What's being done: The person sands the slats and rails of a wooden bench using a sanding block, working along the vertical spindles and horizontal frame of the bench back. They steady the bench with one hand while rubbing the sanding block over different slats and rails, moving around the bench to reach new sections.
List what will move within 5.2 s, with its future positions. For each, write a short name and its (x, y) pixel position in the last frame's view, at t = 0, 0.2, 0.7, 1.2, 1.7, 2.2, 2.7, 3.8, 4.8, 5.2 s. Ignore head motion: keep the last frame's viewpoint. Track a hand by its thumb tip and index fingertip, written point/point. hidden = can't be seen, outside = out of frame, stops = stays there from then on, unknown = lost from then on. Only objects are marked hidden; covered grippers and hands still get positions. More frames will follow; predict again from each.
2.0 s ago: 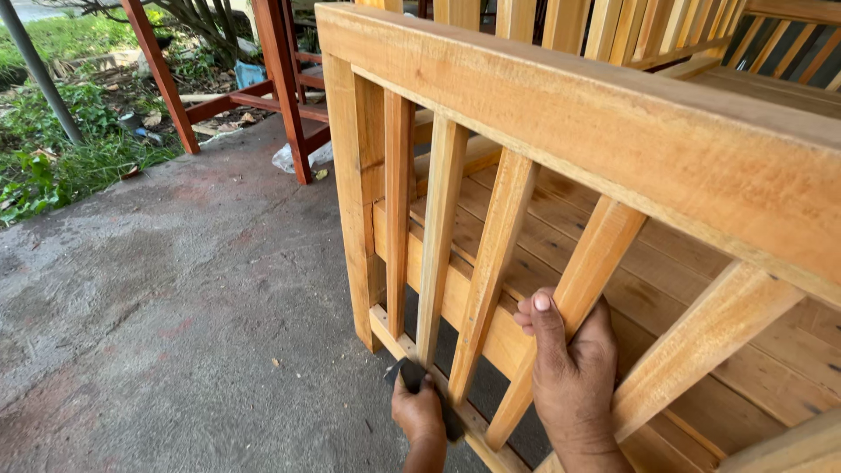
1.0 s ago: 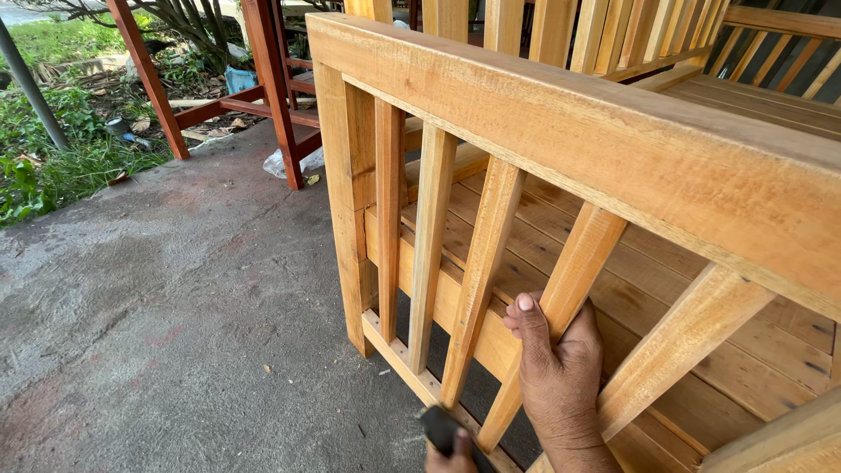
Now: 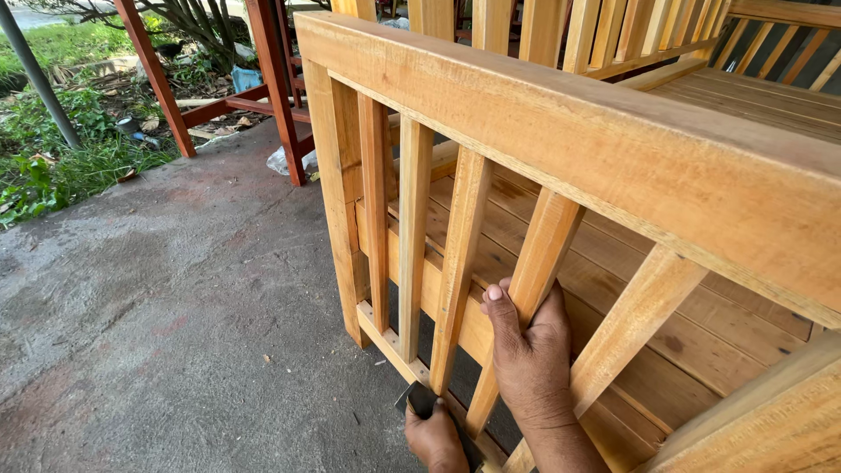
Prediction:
dark gray sanding pad: (422, 403) (437, 424) (449, 436) (419, 385) (390, 342) (369, 323) (405, 370) (474, 372) (445, 296) (449, 280)
left hand: (447, 399)/(431, 389) (454, 405)/(432, 389) (472, 421)/(452, 410) (425, 385)/(438, 379) (398, 345)/(414, 340) (373, 318)/(386, 317) (414, 370)/(434, 366) (479, 382)/(482, 366) (464, 342)/(455, 299) (473, 321)/(468, 279)
right hand: (492, 288)/(500, 287) (493, 289)/(508, 281) (498, 297)/(524, 282) (503, 326)/(581, 277) (527, 330)/(605, 302) (522, 336)/(612, 313) (507, 333)/(591, 295) (556, 303)/(520, 270) (552, 299)/(515, 270) (551, 302)/(527, 275)

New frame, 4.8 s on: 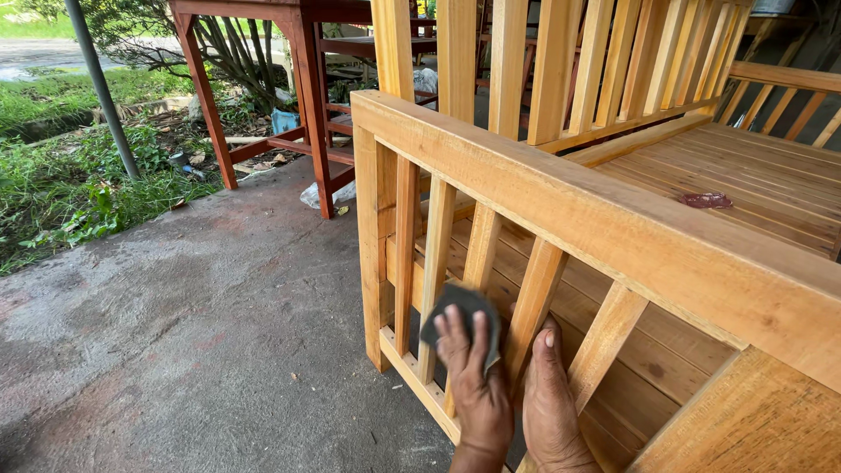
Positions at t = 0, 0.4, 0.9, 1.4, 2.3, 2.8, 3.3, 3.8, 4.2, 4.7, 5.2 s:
dark gray sanding pad: (461, 325) (465, 311) (472, 256) (468, 299) (451, 385) (460, 389) (451, 402) (444, 400) (442, 403) (441, 423) (470, 384)
left hand: (477, 369)/(470, 328) (486, 350)/(483, 311) (500, 308)/(492, 268) (495, 339)/(489, 299) (461, 409)/(480, 376) (459, 421)/(483, 391) (455, 432)/(481, 404) (443, 427)/(477, 402) (438, 431)/(475, 406) (455, 453)/(471, 410) (482, 380)/(498, 387)
right hand: (556, 330)/(524, 304) (556, 333)/(536, 309) (552, 345)/(533, 312) (555, 347)/(537, 314) (559, 345)/(557, 311) (556, 344)/(559, 312) (552, 341)/(557, 310) (542, 343)/(549, 310) (539, 341)/(548, 312) (530, 344)/(543, 312) (520, 341)/(536, 311)

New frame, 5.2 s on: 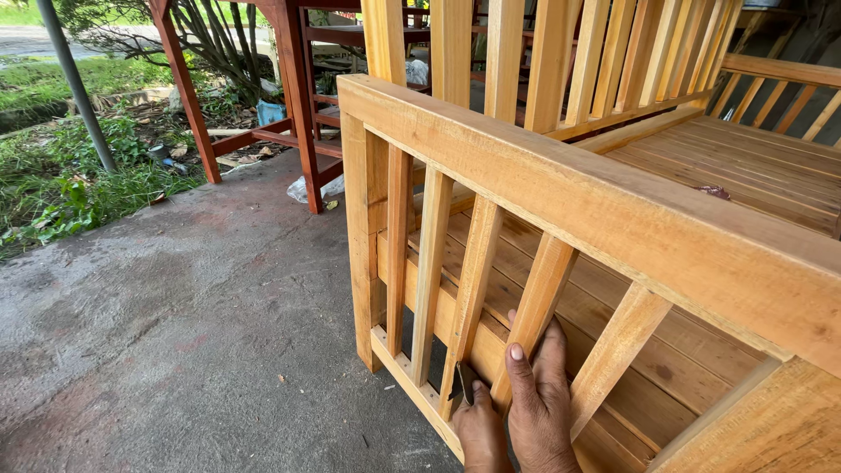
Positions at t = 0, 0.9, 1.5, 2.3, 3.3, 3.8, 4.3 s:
dark gray sanding pad: (464, 384) (424, 387) (447, 329) (434, 364) (462, 295) (454, 302) (453, 314)
left hand: (476, 379)/(493, 386) (440, 383)/(453, 377) (466, 354)/(452, 338) (443, 374)/(457, 370) (492, 341)/(474, 305) (475, 335)/(459, 296) (471, 338)/(456, 297)

